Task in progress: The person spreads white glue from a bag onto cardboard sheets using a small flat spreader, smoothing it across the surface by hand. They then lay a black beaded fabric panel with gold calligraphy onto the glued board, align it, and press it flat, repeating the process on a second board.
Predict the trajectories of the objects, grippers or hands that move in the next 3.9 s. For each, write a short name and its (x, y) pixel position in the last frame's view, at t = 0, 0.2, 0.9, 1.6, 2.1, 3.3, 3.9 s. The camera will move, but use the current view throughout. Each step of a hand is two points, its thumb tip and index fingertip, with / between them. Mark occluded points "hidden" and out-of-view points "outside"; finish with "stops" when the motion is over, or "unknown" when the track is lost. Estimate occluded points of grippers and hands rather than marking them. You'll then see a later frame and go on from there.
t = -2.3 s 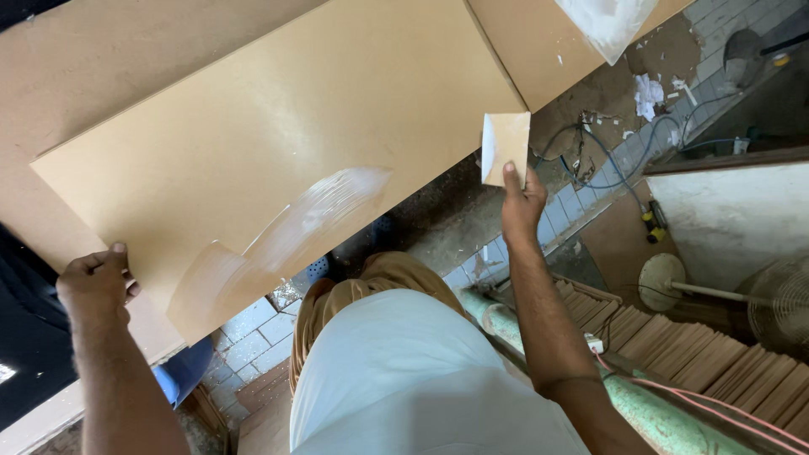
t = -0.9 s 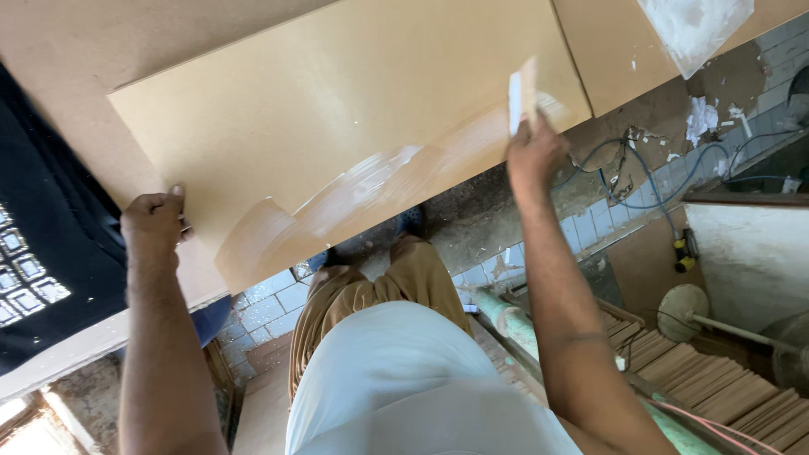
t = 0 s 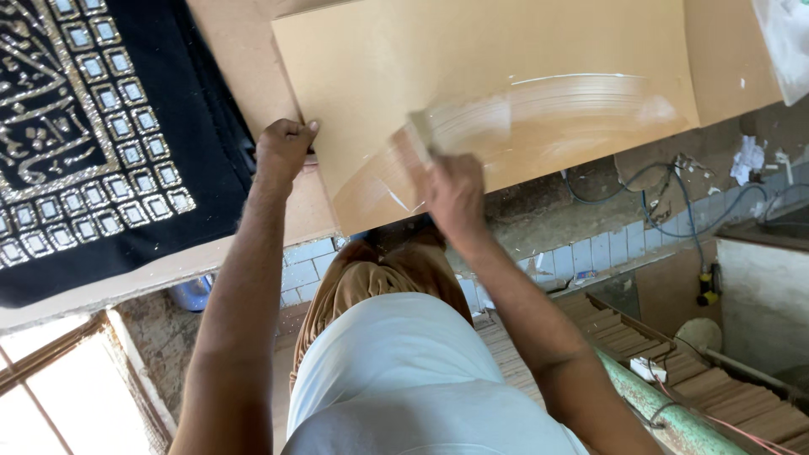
small flat glue spreader card: (420, 138) (341, 229) (478, 195) (733, 184) (746, 159) (602, 153) (469, 211)
tan rectangular cardboard sheet: (487, 88) (486, 87) (494, 95) outside outside (514, 58) (513, 66)
left hand: (318, 123)/(309, 137) (317, 123)/(308, 136) (312, 122)/(307, 132) (364, 74)/(343, 38) (520, 193)/(519, 200) (461, 132)/(455, 84) (462, 133)/(440, 79)
right hand: (434, 171)/(433, 150) (375, 240)/(367, 223) (489, 218)/(483, 211) (731, 205)/(728, 195) (749, 178)/(741, 169) (592, 186)/(595, 172) (492, 227)/(490, 213)

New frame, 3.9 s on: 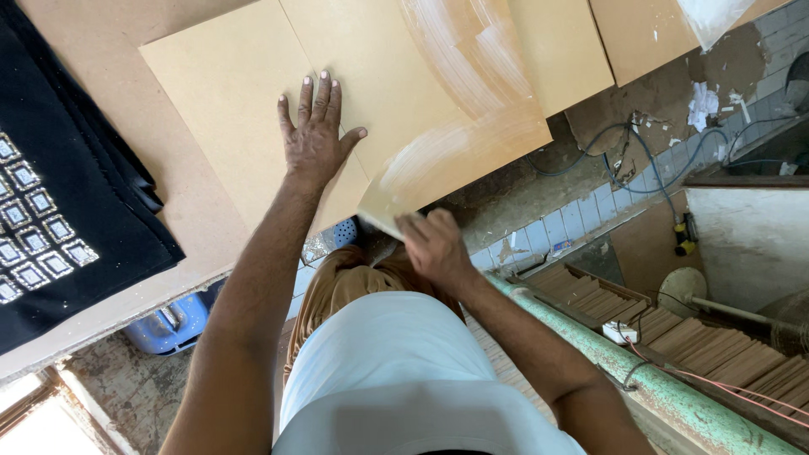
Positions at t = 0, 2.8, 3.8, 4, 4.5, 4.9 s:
small flat glue spreader card: (386, 211) (645, 30) (490, 112) (373, 192) (569, 27) (338, 190)
tan rectangular cardboard sheet: (404, 57) (361, 89) (360, 88) (363, 90) (358, 88) (365, 89)
left hand: (369, 132)/(334, 81) (334, 227)/(239, 214) (307, 245)/(215, 228) (250, 226)/(212, 222) (238, 208)/(226, 198) (240, 206)/(229, 196)
right hand: (411, 224)/(407, 210) (663, 45)/(649, 41) (496, 141)/(498, 121) (408, 206)/(403, 191) (557, 55)/(561, 48) (368, 201)/(367, 187)

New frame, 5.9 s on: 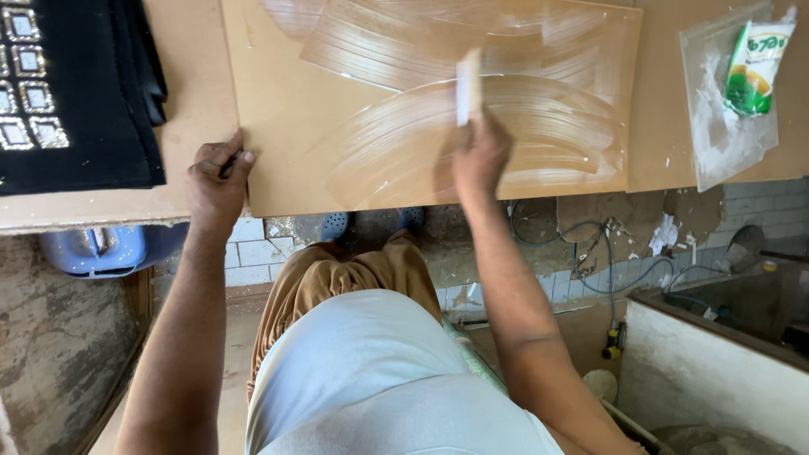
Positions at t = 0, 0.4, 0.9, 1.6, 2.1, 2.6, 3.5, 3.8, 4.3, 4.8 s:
small flat glue spreader card: (469, 87) (315, 123) (400, 143) (291, 238) (290, 186) (308, 218) (592, 246) (662, 239) (684, 229) (576, 201)
tan rectangular cardboard sheet: (430, 88) (436, 95) (430, 97) (433, 104) (432, 105) (430, 90) (448, 99) (496, 60) (505, 45) (512, 85)
left hand: (252, 155)/(241, 133) (248, 151)/(240, 134) (247, 151)/(238, 133) (237, 120)/(227, 119) (234, 120)/(224, 120) (233, 121)/(225, 117) (227, 59)/(208, 68) (219, 117)/(205, 132) (469, 223)/(465, 216) (410, 114)/(406, 110)
right hand: (462, 127)/(465, 116) (340, 151)/(338, 137) (402, 179)/(401, 167) (327, 233)/(306, 221) (330, 203)/(327, 194) (347, 229)/(343, 218) (594, 269)/(588, 258) (663, 259)/(658, 247) (687, 248)/(681, 236) (575, 233)/(584, 219)

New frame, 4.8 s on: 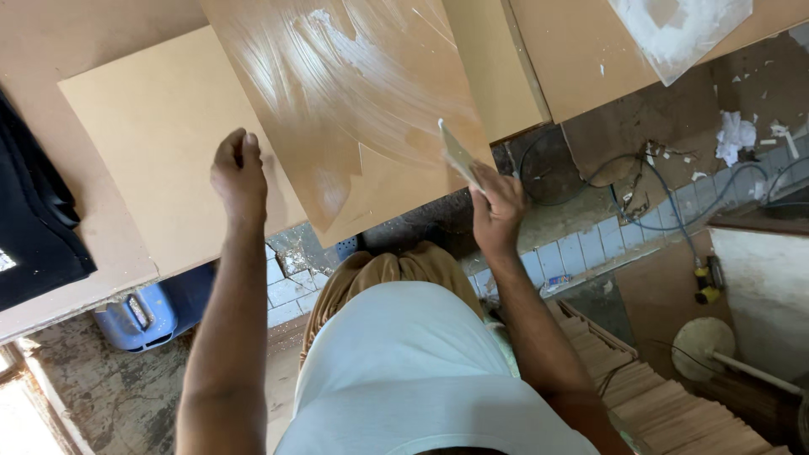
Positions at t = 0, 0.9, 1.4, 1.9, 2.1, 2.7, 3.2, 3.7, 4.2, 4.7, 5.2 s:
small flat glue spreader card: (461, 155) (342, 257) (327, 258) (406, 237) (484, 248) (613, 202) (503, 81) (587, 60) (642, 73) (634, 63) (634, 63)
tan rectangular cardboard sheet: (348, 70) (354, 104) (356, 111) (360, 109) (379, 111) (391, 129) (312, 99) (312, 108) (306, 113) (306, 94) (306, 98)
left hand: (252, 138)/(254, 135) (259, 125)/(265, 127) (259, 126)/(265, 127) (264, 126)/(269, 126) (322, 179)/(329, 182) (256, 238)/(192, 173) (204, 269)/(152, 254) (204, 264)/(174, 252) (204, 264)/(163, 251) (198, 263)/(157, 251) (186, 267)/(148, 252)
right hand: (477, 189)/(477, 172) (362, 265)/(357, 254) (338, 265)/(328, 251) (401, 263)/(399, 255) (477, 275)/(472, 261) (617, 214)/(615, 210) (528, 82)/(521, 77) (608, 66)/(600, 63) (622, 73)/(610, 97) (525, 126)/(541, 115) (515, 137)/(531, 115)

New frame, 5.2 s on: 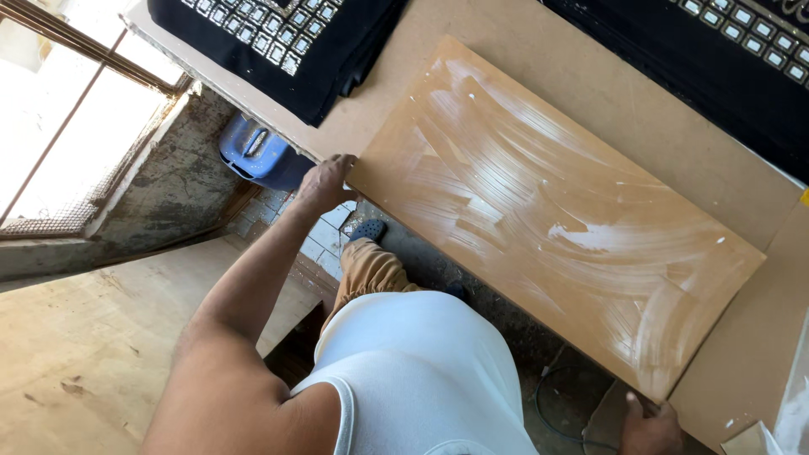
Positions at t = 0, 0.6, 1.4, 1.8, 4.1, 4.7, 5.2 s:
black beaded fabric panel with gold calligraphy: (272, 25) outside outside outside (492, 355) (504, 353) (530, 303)
left hand: (356, 195)/(353, 162) (304, 107)/(301, 103) (273, 33)/(272, 53) (284, 55)/(271, 48) (254, 171)/(250, 145) (310, 177)/(302, 165) (324, 120)/(326, 110)
right hand: (625, 393)/(653, 397) (532, 312)/(546, 314) (476, 270)/(490, 270) (445, 255)/(461, 254) outside outside outside

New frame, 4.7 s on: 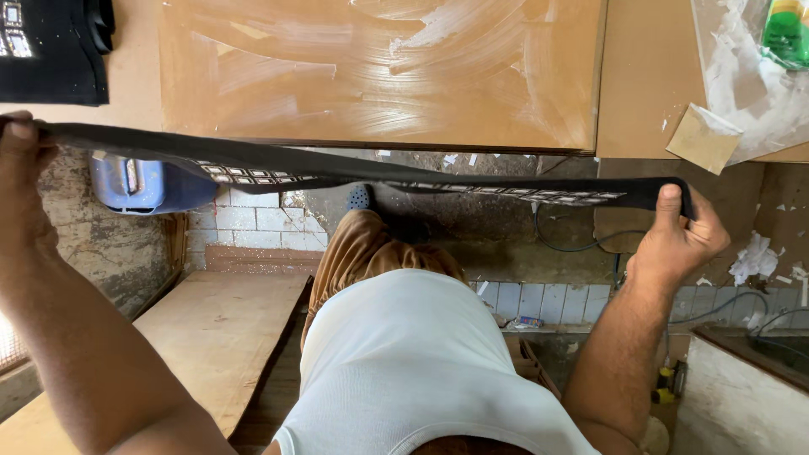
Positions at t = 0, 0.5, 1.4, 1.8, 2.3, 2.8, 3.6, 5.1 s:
black beaded fabric panel with gold calligraphy: (367, 174) (368, 113) (371, 50) (367, 51) (374, 41) (377, 18) (380, 34) (390, 41)
left hand: (39, 126)/(28, 121) (34, 64)/(37, 56) outside outside outside outside outside outside
right hand: (667, 185)/(670, 183) (691, 113)/(698, 112) outside outside outside outside outside outside

